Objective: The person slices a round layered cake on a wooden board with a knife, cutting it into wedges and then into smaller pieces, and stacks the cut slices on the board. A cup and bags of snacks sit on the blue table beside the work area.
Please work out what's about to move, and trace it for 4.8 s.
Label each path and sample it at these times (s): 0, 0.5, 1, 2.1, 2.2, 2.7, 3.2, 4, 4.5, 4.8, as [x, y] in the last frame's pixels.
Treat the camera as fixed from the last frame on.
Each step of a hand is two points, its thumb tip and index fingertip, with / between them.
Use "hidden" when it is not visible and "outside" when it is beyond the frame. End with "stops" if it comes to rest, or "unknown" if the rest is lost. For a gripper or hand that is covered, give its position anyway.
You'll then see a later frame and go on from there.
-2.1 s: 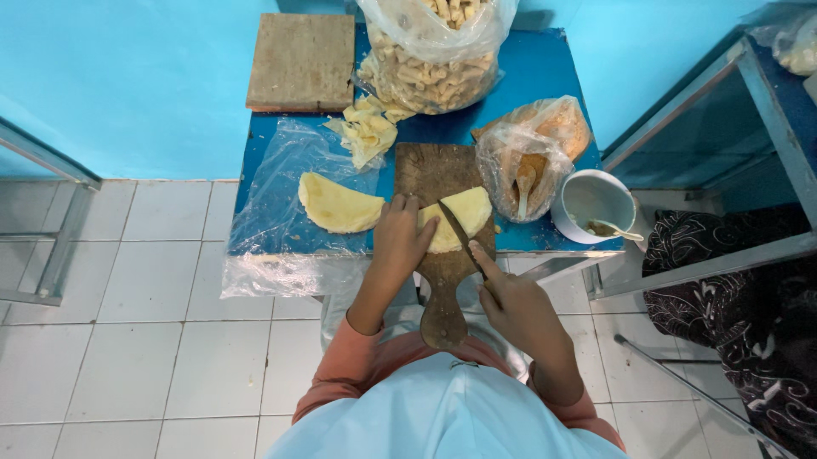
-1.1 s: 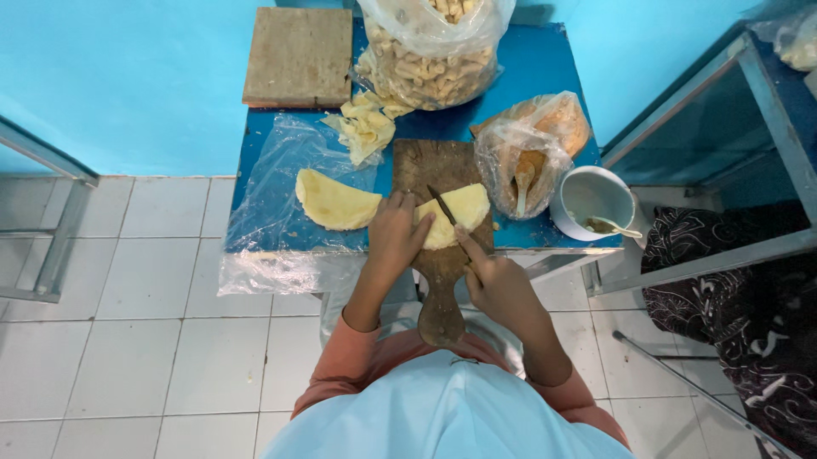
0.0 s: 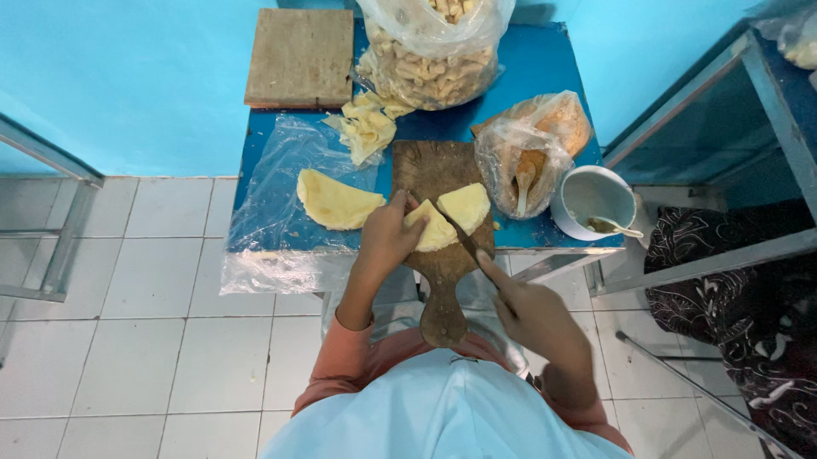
knife with wooden handle: [475, 251] [490, 270] [471, 250] [471, 265] [459, 248] [463, 255] [546, 264] [547, 258] [543, 253] [539, 256]
yellow layered cake half: [430, 227] [417, 221] [416, 217] [416, 218] [415, 218] [407, 224] [458, 200] [464, 210] [429, 157] [421, 153]
yellow layered cake wedge: [466, 205] [466, 205] [466, 205] [466, 205] [466, 205] [466, 205] [466, 205] [467, 214] [432, 164] [424, 159]
left hand: [427, 218]/[412, 207] [411, 212]/[396, 203] [422, 220]/[400, 193] [420, 220]/[402, 196] [420, 222]/[402, 196] [412, 227]/[396, 205] [456, 184]/[444, 171] [469, 205]/[442, 199] [436, 141]/[416, 117] [418, 136]/[398, 100]
right hand: [498, 301]/[485, 250] [511, 318]/[498, 269] [485, 297]/[479, 247] [484, 312]/[475, 261] [471, 295]/[467, 246] [475, 300]/[467, 252] [552, 307]/[556, 254] [544, 296]/[552, 242] [544, 290]/[552, 241] [539, 291]/[545, 238]

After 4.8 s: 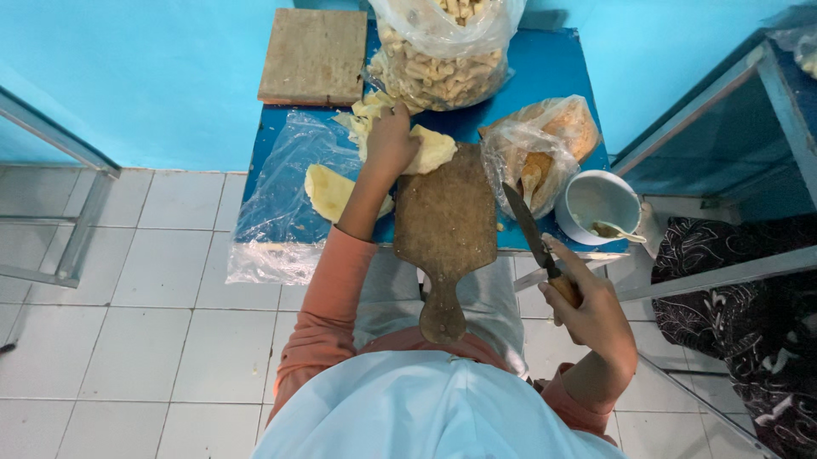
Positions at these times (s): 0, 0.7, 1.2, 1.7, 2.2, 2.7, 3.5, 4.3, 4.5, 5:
knife with wooden handle: [543, 255] [527, 254] [525, 253] [530, 246] [525, 247] [514, 247] [510, 244] [504, 249] [508, 248] [521, 247]
yellow layered cake half: [334, 196] [343, 202] [348, 204] [361, 176] [451, 216] [450, 214] [451, 212] stops
left hand: [427, 133]/[407, 96] [374, 208]/[389, 200] [372, 194]/[384, 178] [377, 158]/[382, 137] [493, 188]/[496, 157] [432, 247]/[425, 204] [429, 213]/[421, 204] [451, 220]/[449, 193] [450, 221]/[448, 195] [472, 224]/[475, 207]
right hand: [542, 290]/[549, 238] [527, 287]/[545, 226] [524, 285]/[550, 222] [525, 279]/[568, 214] [520, 279]/[559, 216] [511, 277]/[532, 219] [504, 274]/[528, 217] [510, 279]/[509, 233] [515, 278]/[514, 234] [523, 278]/[530, 234]

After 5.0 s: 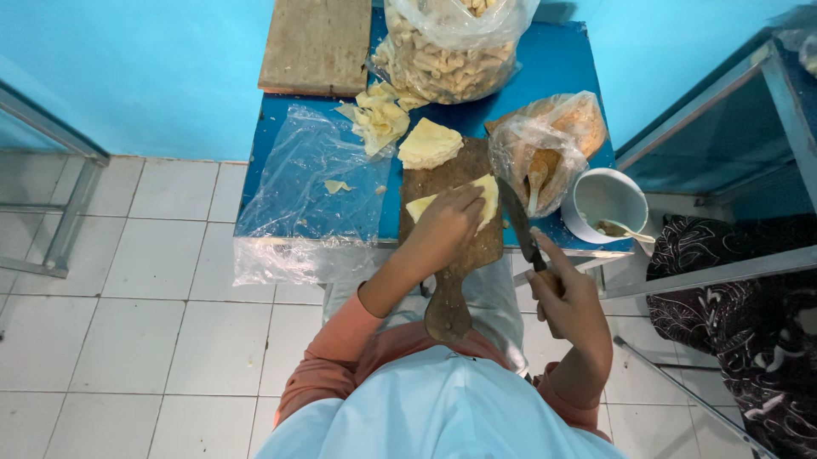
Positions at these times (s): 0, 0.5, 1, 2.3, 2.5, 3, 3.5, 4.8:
knife with wooden handle: [529, 246] [521, 246] [504, 244] [486, 239] [486, 240] [486, 227] [483, 230] [476, 233]
left hand: [479, 222]/[482, 205] [483, 234]/[492, 216] [453, 229]/[445, 199] [465, 238]/[458, 208] [464, 238]/[458, 208] [463, 238]/[457, 212] [462, 237]/[457, 214] [454, 233]/[453, 212]
right hand: [530, 278]/[537, 233] [520, 275]/[525, 231] [508, 281]/[510, 231] [492, 275]/[489, 225] [491, 275]/[488, 226] [501, 266]/[490, 223] [499, 264]/[484, 221] [479, 261]/[476, 221]

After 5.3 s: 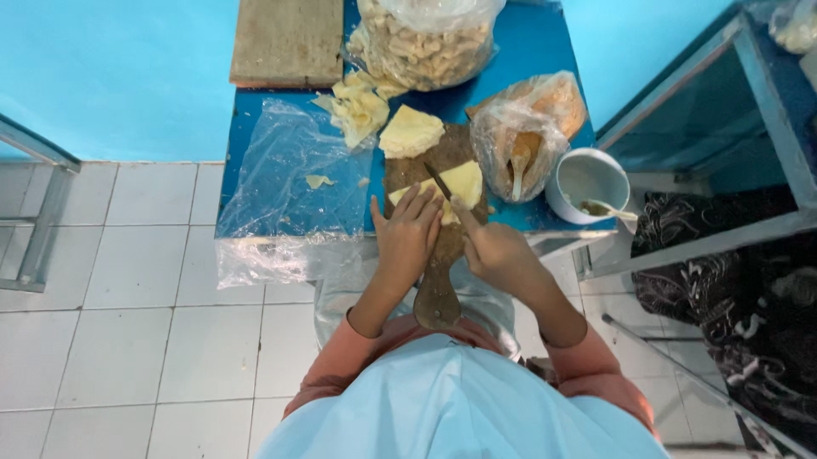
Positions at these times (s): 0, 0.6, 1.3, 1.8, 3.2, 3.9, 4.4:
knife with wooden handle: [457, 207] [467, 224] [470, 231] [473, 235] [473, 241] [468, 232] [473, 239]
left hand: [438, 215]/[440, 202] [438, 214]/[439, 200] [439, 201]/[441, 188] [449, 229]/[472, 192] stops
right hand: [465, 244]/[457, 197] [477, 264]/[469, 215] [477, 267]/[470, 218] [487, 278]/[477, 225] [484, 284]/[476, 234] [481, 275]/[470, 224] [487, 283]/[476, 232]

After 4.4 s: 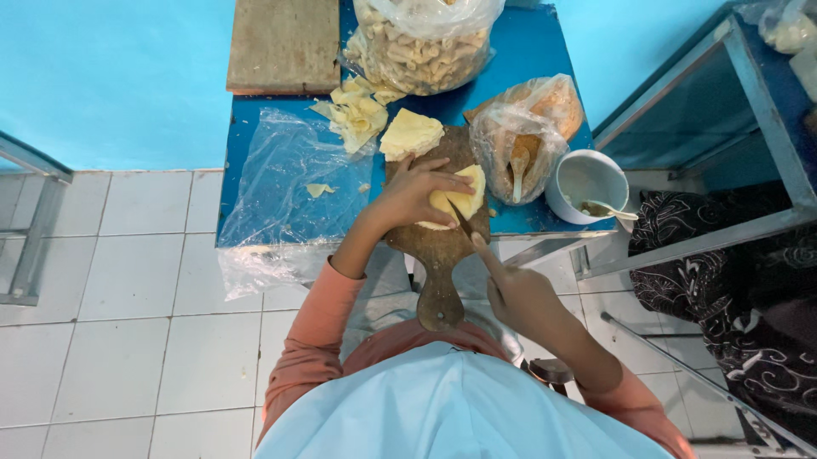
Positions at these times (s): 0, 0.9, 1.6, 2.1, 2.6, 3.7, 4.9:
knife with wooden handle: [477, 241] [486, 235] [477, 239] [470, 237] [480, 243] [501, 269] [490, 242]
yellow layered cake half: [442, 207] [436, 211] [432, 209] [433, 211] [424, 213] [413, 131] [413, 131]
clear plastic sheet: [297, 201] [297, 201] [297, 201] [297, 201] [297, 201] [300, 199] [314, 186]
left hand: [454, 231]/[473, 194] [437, 210]/[421, 184] [431, 213]/[423, 188] [427, 214]/[418, 190] [422, 216]/[414, 191] [365, 223]/[342, 212] [312, 92]/[317, 92]
right hand: [492, 285]/[481, 234] [496, 273]/[493, 221] [491, 281]/[481, 230] [487, 282]/[478, 233] [503, 294]/[491, 243] [519, 303]/[512, 247] [503, 277]/[511, 214]

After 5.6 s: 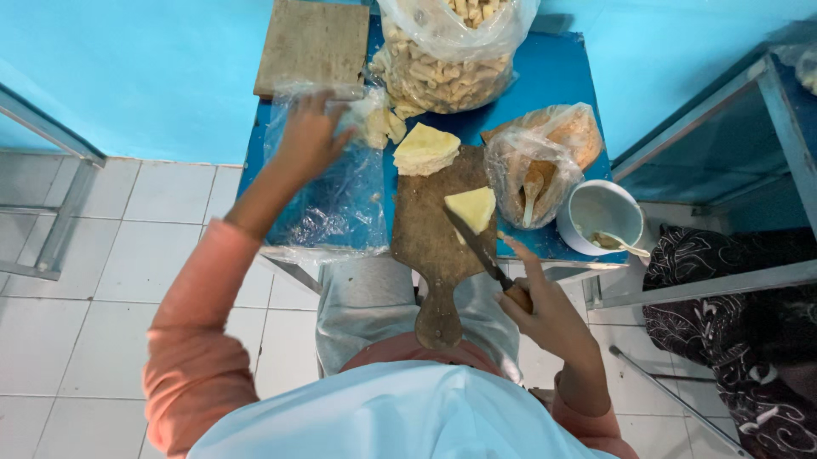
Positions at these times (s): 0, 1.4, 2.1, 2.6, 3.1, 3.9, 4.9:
knife with wooden handle: [490, 263] [346, 185] stops
yellow layered cake wedge: [472, 208] [472, 208] [467, 212] [466, 217] [451, 235] [438, 246] [440, 255]
clear plastic sheet: [327, 175] [305, 180] stops
left hand: [360, 125]/[352, 95] [455, 358]/[457, 318] [468, 363]/[469, 321] [452, 329]/[456, 301] [442, 251]/[438, 234] [431, 266]/[426, 244] [429, 260]/[418, 241]
right hand: [501, 299]/[513, 237] [395, 230]/[388, 175] [470, 232]/[461, 203] [469, 238]/[457, 196] [451, 260]/[485, 223] [449, 274]/[485, 222] [467, 247]/[498, 203]

